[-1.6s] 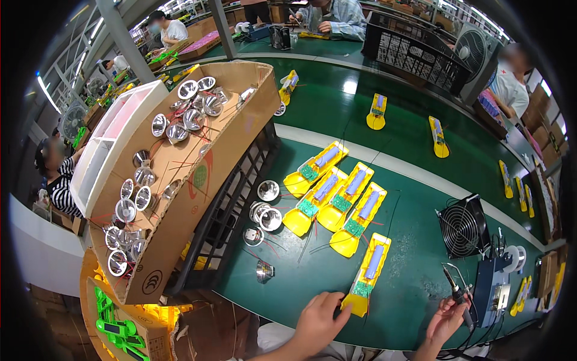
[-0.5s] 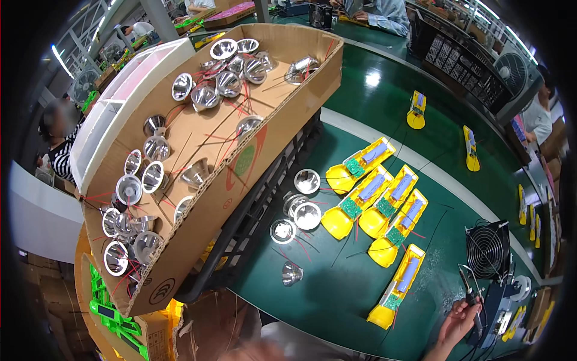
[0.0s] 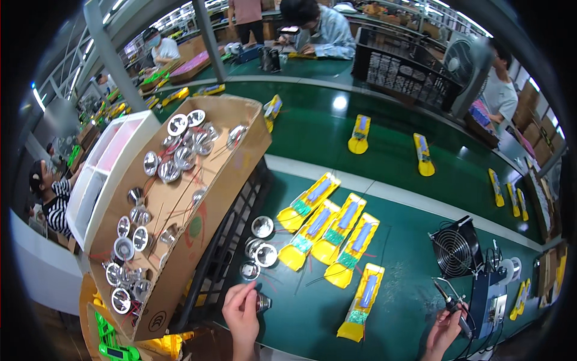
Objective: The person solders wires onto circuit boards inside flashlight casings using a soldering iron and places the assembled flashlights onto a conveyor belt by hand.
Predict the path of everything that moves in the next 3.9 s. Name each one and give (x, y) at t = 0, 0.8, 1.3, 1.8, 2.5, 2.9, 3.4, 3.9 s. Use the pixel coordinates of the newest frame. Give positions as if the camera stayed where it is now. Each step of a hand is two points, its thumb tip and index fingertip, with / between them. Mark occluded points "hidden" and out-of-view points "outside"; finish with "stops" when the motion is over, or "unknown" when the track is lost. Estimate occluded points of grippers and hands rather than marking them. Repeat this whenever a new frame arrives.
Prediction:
soldering iron: (455, 310) (427, 334) (405, 339) stops
left hand: (253, 291)/(254, 286) (337, 335)/(338, 333) (350, 331)/(349, 330) (353, 330)/(351, 332) unknown
right hand: (460, 311)/(461, 303) (435, 336)/(435, 329) (406, 342)/(412, 336) (404, 342)/(412, 338) (400, 345)/(411, 338) (401, 344)/(411, 338) (403, 344)/(412, 339) (406, 341)/(413, 336)

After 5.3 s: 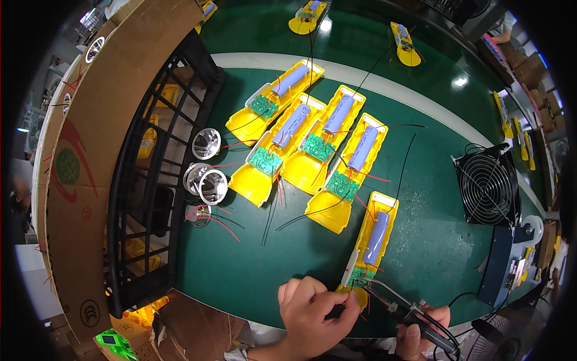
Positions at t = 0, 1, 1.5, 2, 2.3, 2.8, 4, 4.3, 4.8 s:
soldering iron: (415, 320) (416, 317) (416, 319) (420, 321) (419, 318) (427, 311) stops
right hand: (411, 329)/(419, 315) (400, 324)/(420, 310) (400, 328)/(419, 312) (405, 330)/(425, 314) (415, 327)/(429, 312) (427, 317)/(432, 305) stops

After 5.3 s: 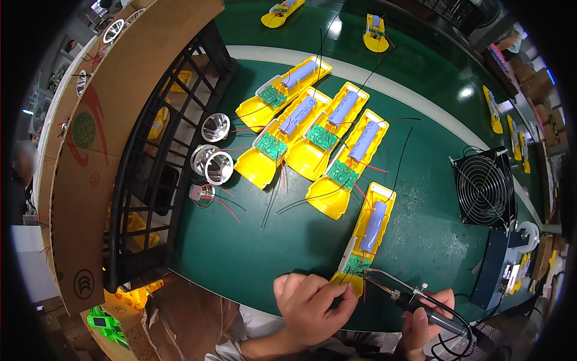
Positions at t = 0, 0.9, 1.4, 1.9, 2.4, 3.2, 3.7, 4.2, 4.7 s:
soldering iron: (417, 306) (415, 310) (421, 313) (432, 297) (431, 292) hidden hidden hidden (440, 287)
yellow flashlight casing with circuit board: (366, 238) (366, 238) (366, 238) (365, 246) (332, 132) (295, 6) stops
silver reflector cup with wires: hidden hidden hidden (323, 290) (307, 185) (275, 27) stops
yellow flashlight casing with circuit board: (282, 12) (282, 12) (282, 12) (282, 12) (282, 12) (264, 10) (338, 13) (359, 7) (411, 147)
yellow flashlight casing with circuit board: (375, 32) (375, 32) (375, 32) (375, 32) (375, 32) (375, 32) (375, 32) outside (441, 154)
left hand: (343, 289)/(341, 290) (343, 288)/(342, 289) (342, 288)/(340, 288) (346, 285)/(332, 272) (331, 192)/(302, 163) (265, 19)/(244, 12) (337, 28)/(317, 18) (358, 32)/(337, 16) (398, 182)/(381, 157)
right hand: (421, 308)/(428, 300) (415, 313)/(428, 302) (425, 319)/(434, 305) (435, 300)/(440, 294) (430, 289)/(433, 288) (431, 287)/(430, 287) (437, 282)/(437, 282) (437, 281)/(437, 282) (440, 292)/(440, 291)

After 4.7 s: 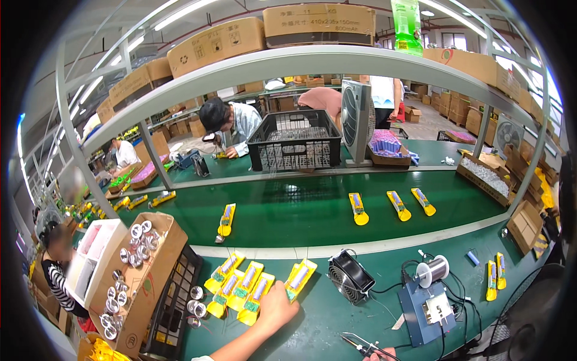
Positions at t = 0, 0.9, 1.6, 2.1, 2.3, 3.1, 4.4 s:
soldering iron: (371, 349) outside (394, 360) (395, 358) (375, 360) stops
yellow flashlight casing with circuit board: (298, 279) (313, 337) stops
silver reflector cup with wires: (199, 310) (199, 310) (226, 334) (269, 355) (267, 360) hidden hidden
left hand: (296, 300)/(281, 290) (244, 337)/(234, 330) (228, 342)/(226, 340) (265, 359)/(261, 355) (262, 359)/(261, 354) (261, 358)/(263, 355) (254, 355)/(254, 358)
right hand: (373, 352)/(375, 352) outside outside outside outside outside outside

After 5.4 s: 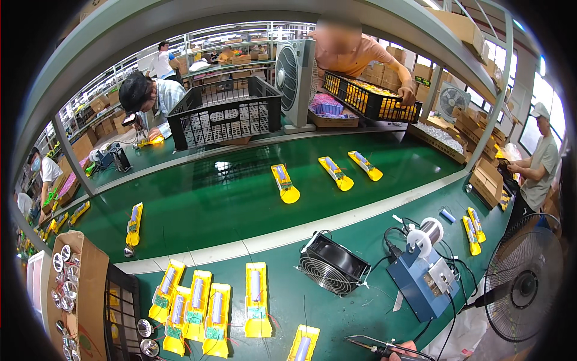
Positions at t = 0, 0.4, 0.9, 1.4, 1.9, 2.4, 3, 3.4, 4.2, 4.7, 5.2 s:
soldering iron: (386, 348) (387, 349) (386, 349) (385, 352) (384, 351) (371, 343) (379, 340) (385, 338) (387, 339) (403, 331) (401, 334)
left hand: outside outside outside outside outside (449, 180)/(459, 156) (450, 170)/(454, 156) (467, 185)/(465, 177) outside outside outside
right hand: (391, 352)/(392, 349) (390, 352)/(395, 348) (392, 352)/(396, 349) (384, 353)/(389, 351) (384, 354)/(390, 353) (376, 352)/(377, 351) (376, 346)/(379, 344) (387, 342)/(389, 340) (388, 342)/(392, 338) (408, 332)/(407, 326) (404, 333)/(405, 330)

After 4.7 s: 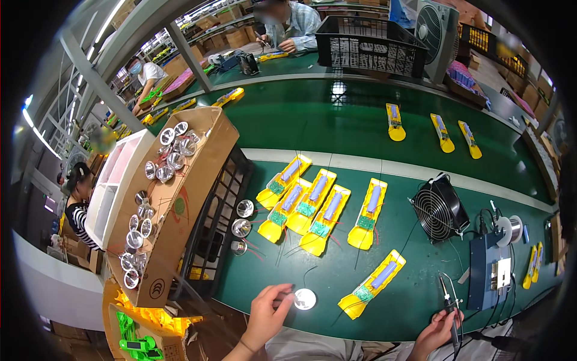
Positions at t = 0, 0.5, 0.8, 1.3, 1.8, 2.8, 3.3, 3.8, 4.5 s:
soldering iron: (451, 310) (448, 311) (448, 313) (440, 323) (406, 338) (400, 335) (400, 334) (399, 335) (411, 338)
silver reflector cup with wires: (305, 299) (305, 301) (307, 306) (325, 312) hidden hidden hidden hidden (331, 308)
left hand: (295, 297)/(290, 286) (306, 279)/(300, 276) (307, 280)/(301, 279) (337, 300)/(335, 298) (347, 307)/(345, 304) (349, 311)/(347, 310) (349, 311)/(348, 309) (348, 311)/(346, 311) (326, 326)/(329, 321)
right hand: (453, 313)/(455, 307) (451, 312)/(452, 310) (450, 314)/(453, 311) (445, 327)/(446, 322) (407, 337)/(415, 336) (398, 334)/(407, 333) (399, 333)/(407, 332) (399, 335)/(407, 335) (416, 338)/(420, 336)

